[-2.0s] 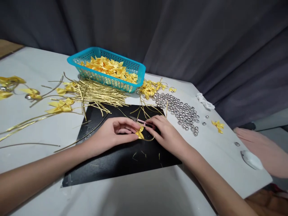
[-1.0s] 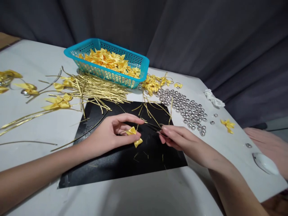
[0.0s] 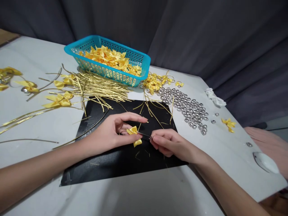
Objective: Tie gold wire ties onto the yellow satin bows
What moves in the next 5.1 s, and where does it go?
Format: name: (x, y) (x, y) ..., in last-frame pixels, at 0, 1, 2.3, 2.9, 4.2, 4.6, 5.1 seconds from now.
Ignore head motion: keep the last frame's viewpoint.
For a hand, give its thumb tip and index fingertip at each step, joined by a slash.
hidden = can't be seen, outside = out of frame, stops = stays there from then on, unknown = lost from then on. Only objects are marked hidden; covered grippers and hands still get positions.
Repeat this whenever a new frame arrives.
yellow satin bow with silver bell: (135, 135) (135, 137) (134, 138) (135, 137) (152, 128) (155, 130) (150, 134)
pink thread snips: hidden hidden hidden (158, 128) (174, 156) stops
left hand: (144, 137)/(146, 124) (144, 142)/(149, 126) (143, 144)/(150, 128) (139, 143)/(150, 125) (144, 139)/(146, 130) (130, 144)/(134, 130) (148, 132)/(146, 133)
right hand: (150, 137)/(158, 148) (149, 145)/(160, 150) (146, 141)/(158, 150) (156, 132)/(167, 135) (162, 130)/(154, 126) (167, 130)/(157, 123) (157, 121)/(155, 128)

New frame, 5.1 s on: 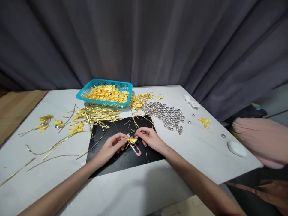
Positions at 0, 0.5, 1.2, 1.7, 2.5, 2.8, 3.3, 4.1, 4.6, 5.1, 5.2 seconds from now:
yellow satin bow with silver bell: (132, 140) (130, 137) (132, 136) (132, 135) (130, 141) (129, 141) (131, 140) (128, 136) (127, 140) (130, 124) (136, 107)
left hand: (129, 139)/(130, 140) (128, 139)/(127, 135) (126, 136)/(125, 133) (124, 139)/(129, 142) (125, 139)/(124, 149) (125, 136)/(123, 144) (131, 141)/(127, 144) (123, 134)/(123, 138) (123, 134)/(122, 140) (118, 131)/(118, 131) (118, 131)/(118, 132)
right hand: (134, 131)/(136, 136) (137, 130)/(137, 131) (135, 133)/(134, 133) (134, 136)/(135, 135) (137, 132)/(138, 129) (130, 148)/(127, 140) (132, 135)/(132, 136) (133, 137)/(133, 140) (132, 138)/(134, 142) (131, 124)/(132, 123) (134, 105)/(134, 105)

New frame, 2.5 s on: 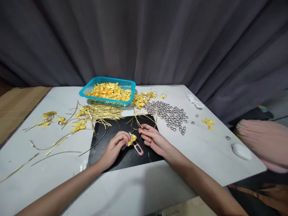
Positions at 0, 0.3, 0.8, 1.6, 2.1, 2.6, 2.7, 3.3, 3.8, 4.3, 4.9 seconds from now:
yellow satin bow with silver bell: (132, 140) (131, 141) (134, 139) (130, 135) (130, 139) (132, 123) (139, 106) hidden hidden hidden hidden
pink thread snips: (137, 147) (137, 147) (137, 147) (137, 147) (137, 147) (137, 147) (137, 147) (137, 147) (137, 140) (154, 127) (156, 125)
left hand: (128, 138)/(126, 148) (128, 135)/(126, 143) (133, 140)/(130, 143) (126, 133)/(125, 137) (125, 133)/(125, 139) (121, 129)/(120, 129) (121, 130)/(120, 131) (117, 129)/(119, 128) (105, 140)/(112, 135) (130, 130)/(134, 128) (139, 133)/(136, 135)
right hand: (140, 132)/(141, 128) (133, 147)/(130, 139) (135, 135)/(134, 135) (136, 136)/(135, 139) (135, 137)/(136, 142) (133, 123)/(135, 122) (137, 103)/(137, 104) (151, 107)/(153, 107) (137, 141)/(136, 139) (156, 126)/(155, 130) (149, 129)/(150, 121)

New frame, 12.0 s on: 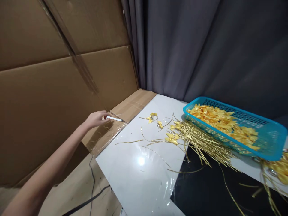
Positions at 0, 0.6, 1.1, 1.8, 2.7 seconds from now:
thin gold wire tie: (112, 114) (111, 112) (102, 92) (157, 153) (228, 204)
left hand: (111, 118)/(110, 118) (109, 115)/(105, 118) (98, 70)/(95, 76) (160, 158)/(154, 163) (169, 215)/(158, 213)

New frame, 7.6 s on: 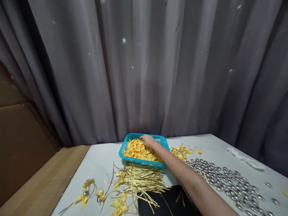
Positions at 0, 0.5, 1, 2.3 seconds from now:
yellow satin bow: hidden (146, 140) (168, 167) outside
right hand: (140, 139)/(140, 137) (143, 138)/(144, 136) (170, 162)/(171, 165) (174, 215)/outside

